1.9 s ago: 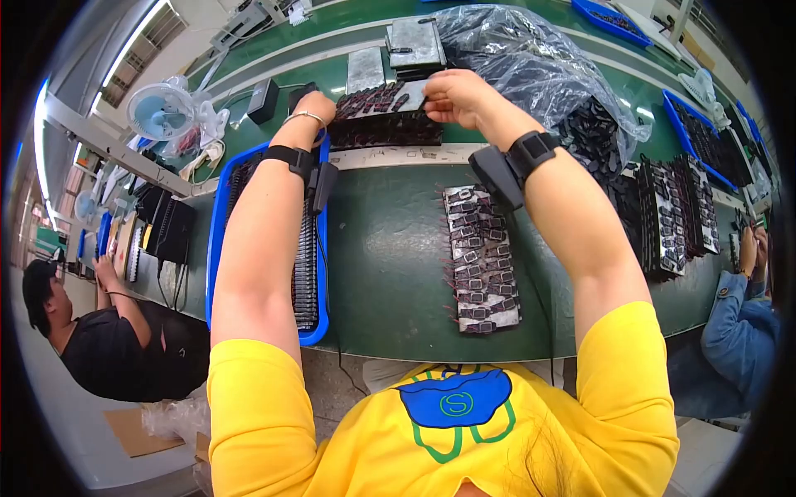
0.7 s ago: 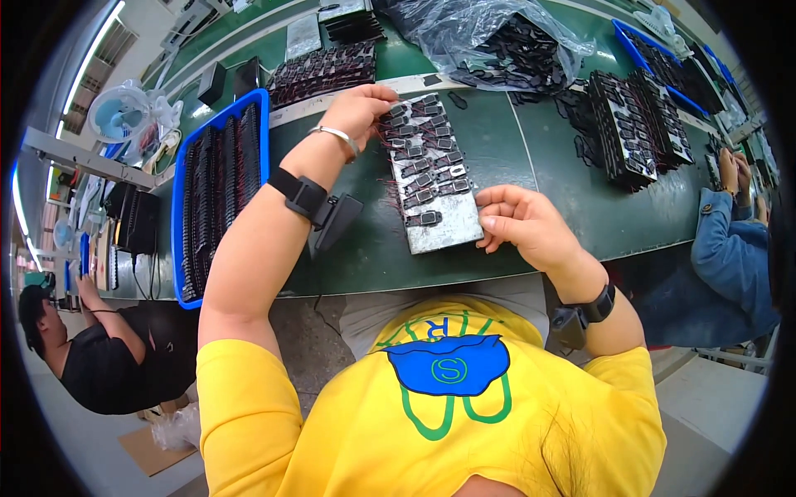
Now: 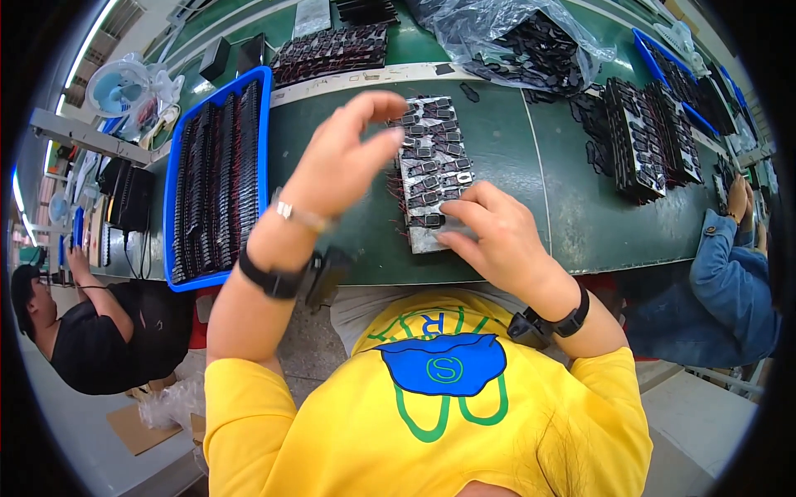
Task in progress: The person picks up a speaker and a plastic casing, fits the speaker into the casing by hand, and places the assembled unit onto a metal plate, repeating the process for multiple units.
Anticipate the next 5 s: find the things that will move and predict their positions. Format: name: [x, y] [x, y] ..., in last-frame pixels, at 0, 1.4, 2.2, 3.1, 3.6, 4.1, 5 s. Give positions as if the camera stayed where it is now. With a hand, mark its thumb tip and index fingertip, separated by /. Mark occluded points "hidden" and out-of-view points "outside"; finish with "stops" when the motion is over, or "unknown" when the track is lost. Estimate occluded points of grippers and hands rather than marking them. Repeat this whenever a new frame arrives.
small speaker with red wires: [430, 221] [432, 257] [436, 249] [435, 259] [417, 266] [408, 267] [404, 268]
handful of black plastic casings: [595, 130] [595, 130] [595, 130] [595, 130] [590, 115] [517, 151] [514, 160]
left hand: [394, 137]/[395, 106] [419, 263]/[423, 255] [426, 240]/[430, 245] [418, 252]/[421, 260] [389, 255]/[394, 261] [375, 257]/[381, 263] [373, 262]/[381, 263]
right hand: [453, 233]/[450, 211] [443, 267]/[443, 248] [453, 263]/[447, 250] [437, 270]/[448, 247] [565, 124]/[578, 103] [521, 165]/[521, 136] [531, 157]/[524, 143]

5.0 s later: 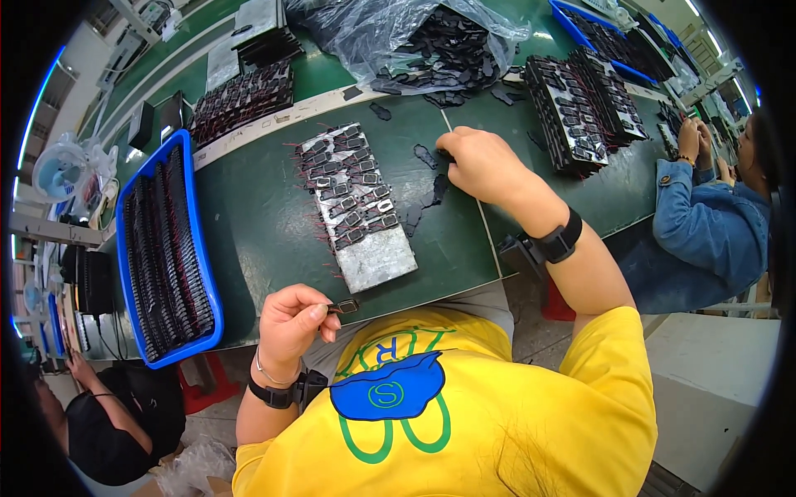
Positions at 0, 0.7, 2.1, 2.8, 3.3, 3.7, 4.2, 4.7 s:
small speaker with red wires: [347, 306] [347, 308] [366, 296] [365, 300] [366, 299] [365, 302] [364, 307] [359, 315]
black plastic casing: hidden [486, 193] [469, 183] [372, 306] [371, 306] [370, 308] [367, 311] [363, 315]
handful of black plastic casings: [438, 168] [479, 165] stops
left hand: [316, 307]/[324, 306] [316, 309]/[324, 308] [337, 296]/[342, 299] [358, 297]/[370, 300] [359, 296]/[371, 301] [359, 298]/[371, 303] [362, 308]/[366, 308] [354, 326]/[349, 316]
right hand: [455, 161]/[445, 148] [493, 204]/[492, 184] [485, 202]/[478, 182] [406, 306]/[389, 292] [406, 308]/[389, 294] [404, 310]/[389, 297] [400, 308]/[382, 295] [384, 321]/[375, 293]

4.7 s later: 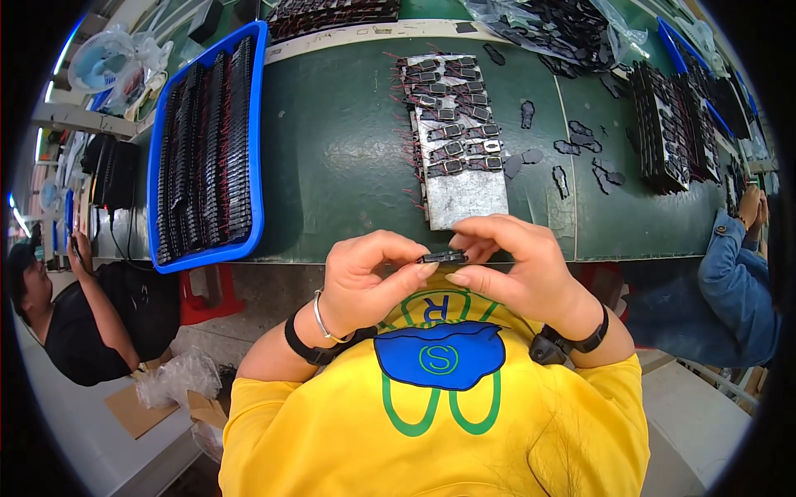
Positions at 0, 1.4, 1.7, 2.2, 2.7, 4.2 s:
small speaker with red wires: [442, 257] [432, 277] [359, 216] [350, 153] stops
small speaker with red wires: [490, 163] [490, 163] [490, 163] [483, 163] [484, 181] [460, 239]
black plastic casing: [446, 258] [436, 278] [360, 216] [350, 153] stops
left hand: [421, 269]/[420, 256] [409, 281]/[414, 269] [351, 232]/[347, 219] [336, 170]/[333, 153] [414, 223]/[410, 194] [442, 249]/[446, 233]
right hand: [460, 271]/[462, 237] [446, 283]/[441, 272] [474, 247]/[475, 232] [501, 179]/[504, 161] [501, 196]/[505, 176] [473, 256]/[474, 239]

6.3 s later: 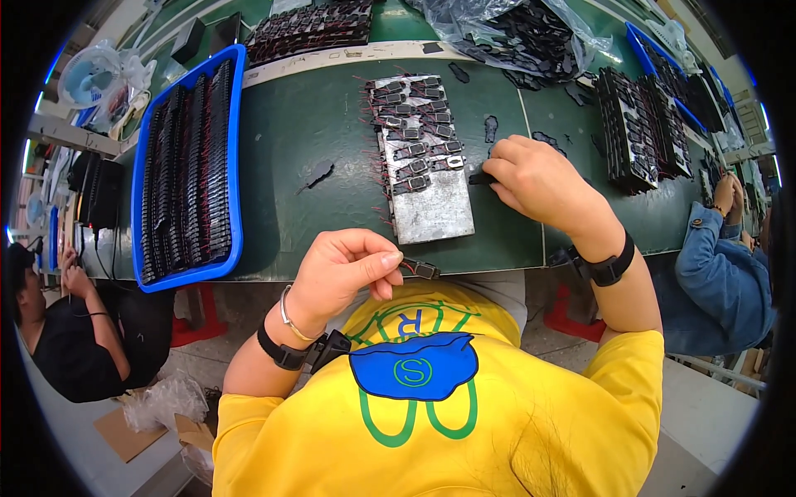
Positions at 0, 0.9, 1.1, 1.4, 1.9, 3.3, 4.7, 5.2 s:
small speaker with red wires: [423, 270] [421, 264] [420, 263] [427, 256] [418, 251] [412, 266] [415, 277] [410, 281]
black plastic casing: [483, 178] [511, 207] [500, 204] [519, 203] [429, 256] [415, 267] [418, 277] [414, 280]
right hand: [499, 184]/[491, 170] [516, 220]/[520, 202] [508, 218]/[512, 201] [517, 204]/[517, 188] [443, 266]/[445, 248] [435, 280]/[428, 265] [422, 286]/[426, 272] [425, 285]/[428, 276]

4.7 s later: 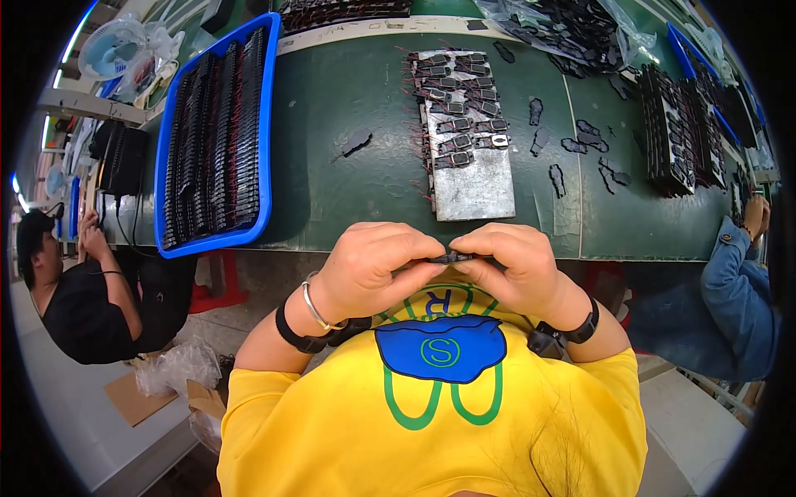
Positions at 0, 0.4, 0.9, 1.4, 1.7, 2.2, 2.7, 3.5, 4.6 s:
small speaker with red wires: [450, 257] [445, 261] [439, 259] [441, 263] [444, 262] [360, 144] [358, 139] [352, 142] [352, 142]
small silver-backed speaker with red wires: [499, 140] [499, 140] [499, 140] [499, 140] [499, 140] [499, 140] [502, 142] [461, 223] [454, 234]
black plastic casing: [454, 257] [448, 261] [443, 259] [444, 263] [448, 262] [360, 144] [358, 139] [352, 141] [352, 141]
left hand: [434, 269]/[437, 256] [434, 269]/[435, 256] [435, 269]/[435, 252] [434, 271]/[434, 259] [430, 269]/[433, 258] [353, 162]/[345, 150] [346, 151]/[341, 138] [439, 220]/[446, 211] [441, 238]/[445, 222]
right hand: [456, 268]/[461, 253] [458, 267]/[463, 257] [453, 269]/[457, 257] [453, 271]/[456, 262] [452, 269]/[455, 259] [513, 182]/[519, 167] [510, 150]/[510, 135] [470, 233]/[476, 211] [466, 249]/[468, 229]

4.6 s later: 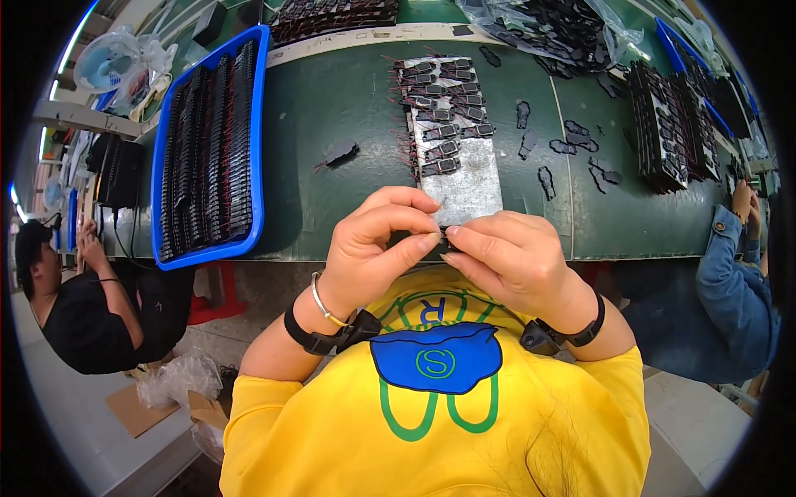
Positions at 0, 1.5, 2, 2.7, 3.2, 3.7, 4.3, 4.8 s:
small silver-backed speaker with red wires: [443, 241] [437, 260] [439, 236] [442, 235] [443, 237] [443, 242] [444, 260] [441, 270]
black plastic casing: [527, 144] [527, 148] [544, 142] [449, 244] [448, 246] [447, 249] [449, 261] [443, 271]
left hand: [431, 245]/[434, 229] [408, 237]/[415, 245] [405, 223]/[413, 229] [425, 227]/[434, 233] unknown
right hand: [456, 255]/[456, 235] [548, 148]/[540, 132] [550, 156]/[540, 138] [472, 257]/[465, 236] [475, 257]/[464, 235] [473, 265]/[463, 237] [456, 274]/[455, 244] [450, 281]/[454, 262]

